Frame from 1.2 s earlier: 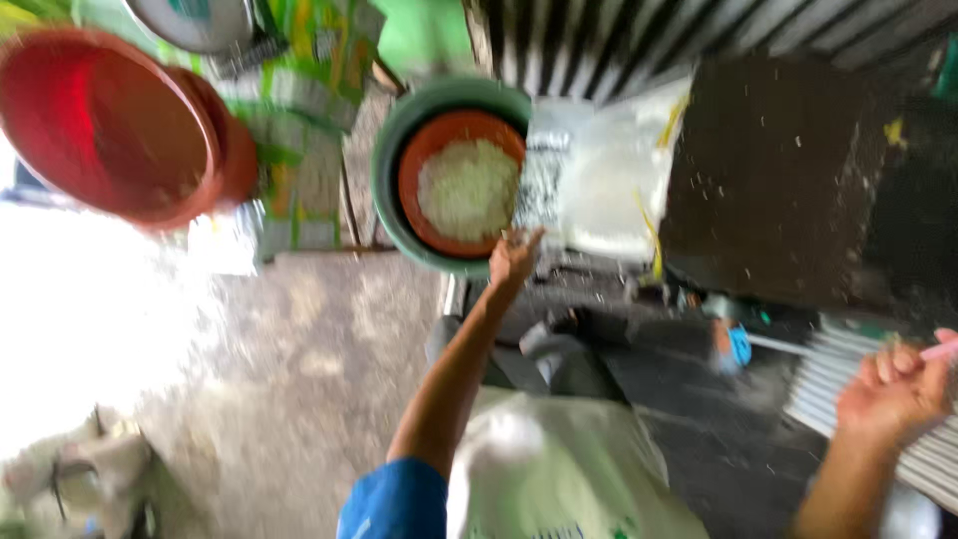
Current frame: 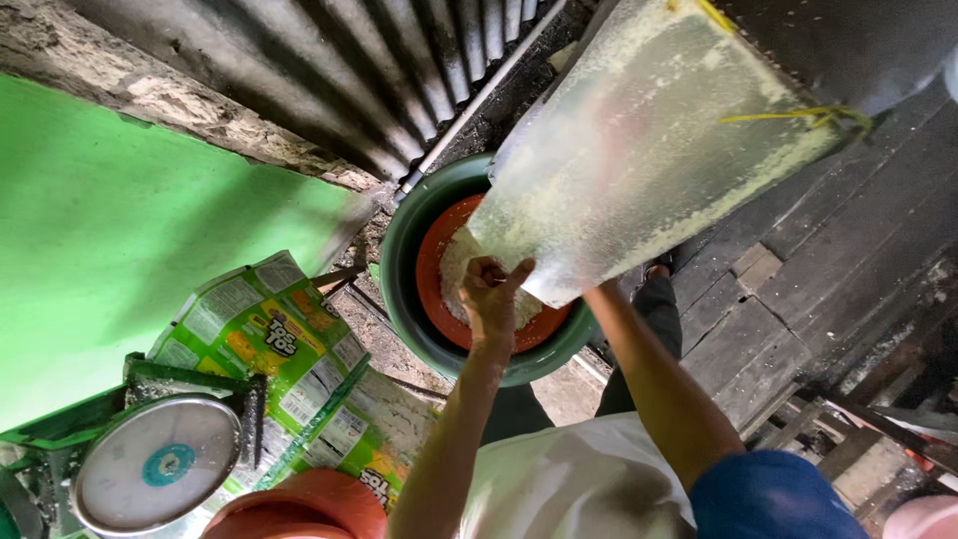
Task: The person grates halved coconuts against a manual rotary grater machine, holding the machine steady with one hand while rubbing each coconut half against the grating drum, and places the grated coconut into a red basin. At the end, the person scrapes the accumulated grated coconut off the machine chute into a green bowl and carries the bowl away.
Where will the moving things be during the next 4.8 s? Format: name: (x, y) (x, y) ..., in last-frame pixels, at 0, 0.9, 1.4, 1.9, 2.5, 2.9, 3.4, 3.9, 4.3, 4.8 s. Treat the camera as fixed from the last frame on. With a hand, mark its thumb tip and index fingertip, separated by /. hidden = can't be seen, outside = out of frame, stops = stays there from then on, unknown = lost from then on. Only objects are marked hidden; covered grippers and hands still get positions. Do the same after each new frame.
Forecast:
green plastic bowl of grated coconut: hidden hidden hidden hidden hidden hidden outside outside outside (301, 251)
translucent plastic chute cover sheet: (647, 153) (660, 157) (660, 157) (662, 154) (675, 149) (684, 132) (660, 87) stops
left hand: (530, 261)/(503, 268) (528, 270)/(504, 271) (532, 270)/(509, 271) (536, 270)/(513, 271) (543, 271)/(519, 272) (542, 273)/(524, 264) (353, 463)/(345, 449) outside outside (256, 396)/(237, 393)
right hand: (567, 220)/(566, 228) (537, 270)/(549, 271) (607, 159)/(613, 162) (581, 210)/(585, 209) (591, 193)/(590, 192) (513, 302)/(507, 299) (534, 296)/(543, 301) outside/(3, 367) outside (356, 293)/(356, 279)

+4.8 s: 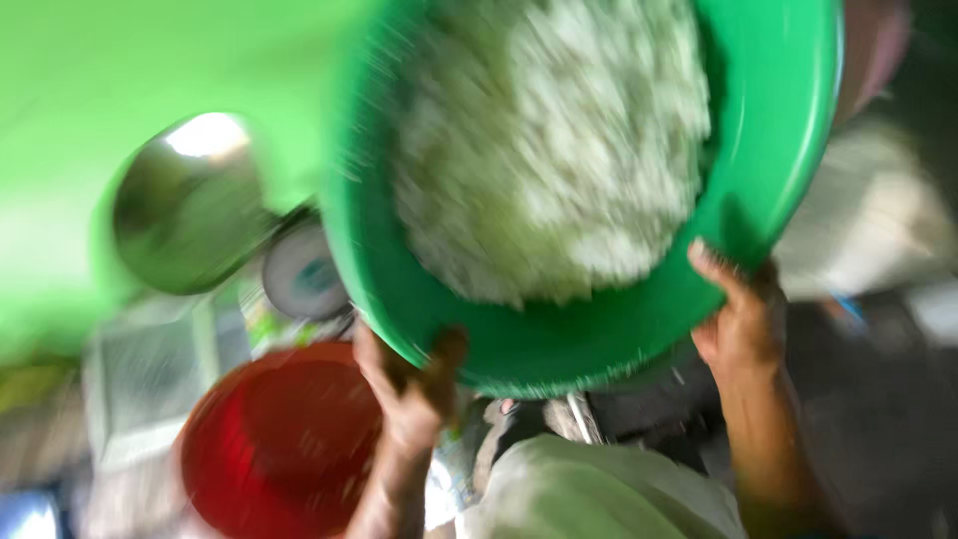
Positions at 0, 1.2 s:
green plastic bowl of grated coconut: (576, 165) (809, 487)
left hand: (445, 335)/(425, 308) outside/(804, 526)
right hand: (701, 258)/(714, 234) (816, 487)/(817, 496)

